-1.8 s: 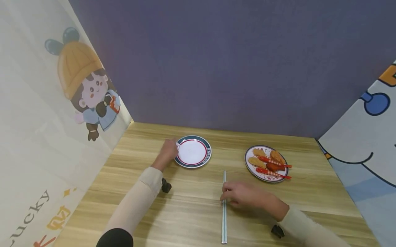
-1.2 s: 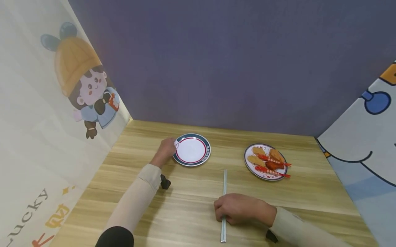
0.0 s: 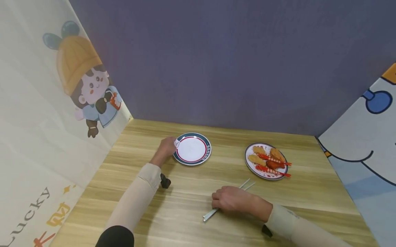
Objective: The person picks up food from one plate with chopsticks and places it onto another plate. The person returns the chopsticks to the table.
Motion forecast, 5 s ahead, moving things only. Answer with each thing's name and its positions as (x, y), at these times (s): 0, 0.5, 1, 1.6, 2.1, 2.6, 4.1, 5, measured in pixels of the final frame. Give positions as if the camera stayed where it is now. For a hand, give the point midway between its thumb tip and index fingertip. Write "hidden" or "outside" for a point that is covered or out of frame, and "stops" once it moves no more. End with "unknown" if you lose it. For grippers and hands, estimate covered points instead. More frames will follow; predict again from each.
pale green chopsticks: (228, 202) (212, 199) (229, 174) (231, 172) (232, 173) (237, 176) (240, 171) (274, 150)
right hand: (220, 210) (218, 199) (228, 174) (233, 171) (233, 173) (236, 181) (236, 175) (268, 148)

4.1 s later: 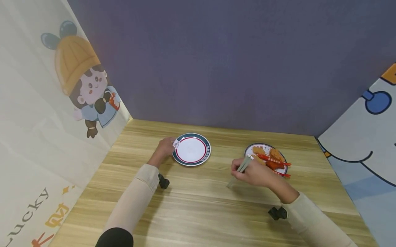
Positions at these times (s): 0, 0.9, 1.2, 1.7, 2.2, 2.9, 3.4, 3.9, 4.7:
pale green chopsticks: (239, 172) (274, 151) (284, 151) (288, 156) (291, 158) (291, 159) (286, 158) (287, 158) (290, 159)
golden fried chicken wing: (259, 160) (259, 160) (259, 160) (259, 160) (255, 156) (253, 156) (253, 155) (253, 156) (254, 152)
right hand: (236, 176) (268, 148) (280, 146) (286, 149) (291, 152) (292, 153) (286, 152) (288, 152) (294, 151)

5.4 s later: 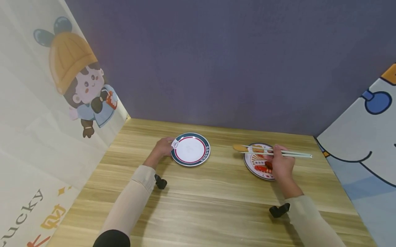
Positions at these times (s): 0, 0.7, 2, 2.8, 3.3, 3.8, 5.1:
pale green chopsticks: (277, 153) (249, 150) (233, 151) (261, 149) (279, 151) (292, 157) (300, 163)
golden fried chicken wing: (241, 148) (218, 149) (198, 153) stops
right hand: (279, 146) (251, 144) (234, 145) (263, 144) (283, 146) (295, 150) (303, 157)

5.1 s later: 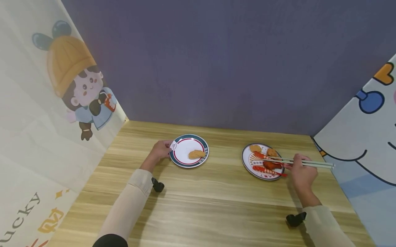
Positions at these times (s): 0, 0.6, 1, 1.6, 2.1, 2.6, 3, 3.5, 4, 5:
pale green chopsticks: (297, 162) (298, 162) (294, 159) (279, 154) (259, 150) (240, 147) (228, 145) (222, 144) (226, 144) (259, 147)
red shrimp: (268, 158) (267, 157) (260, 154) (247, 149) (231, 148) (214, 147) (204, 146) (199, 147) stops
right hand: (300, 157) (302, 156) (297, 153) (282, 148) (263, 144) (244, 142) (231, 140) (224, 140) (226, 139) (258, 142)

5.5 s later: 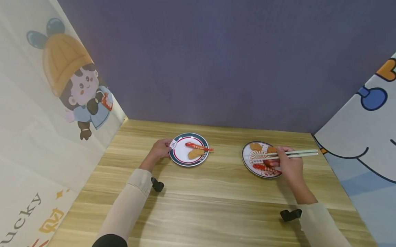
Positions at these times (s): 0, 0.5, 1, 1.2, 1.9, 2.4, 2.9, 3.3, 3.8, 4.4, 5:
pale green chopsticks: (284, 155) (294, 161) (299, 165) (302, 167) (302, 166) (301, 164) (294, 160) (286, 154) (274, 148) (255, 141) (234, 137)
red shrimp: (267, 169) (267, 169) (267, 168) (267, 167) (266, 166) (265, 162) (260, 159) (255, 154) (243, 149) (225, 145) (206, 141)
right hand: (280, 149) (292, 155) (297, 160) (300, 161) (302, 160) (302, 157) (295, 153) (287, 147) (274, 141) (256, 136) (233, 130)

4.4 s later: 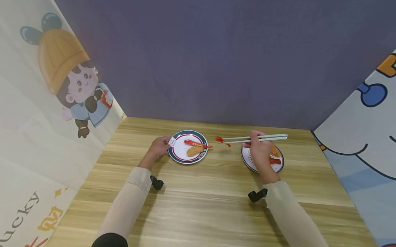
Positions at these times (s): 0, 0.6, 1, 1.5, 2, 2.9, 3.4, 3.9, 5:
pale green chopsticks: (254, 139) (233, 134) (224, 134) (215, 134) (217, 134) (237, 137) (256, 139) (271, 144) (305, 156)
red shrimp: (223, 142) (205, 138) (199, 137) (195, 137) stops
right hand: (255, 133) (232, 128) (222, 128) (214, 128) (217, 129) (237, 131) (257, 133) (272, 138) (306, 149)

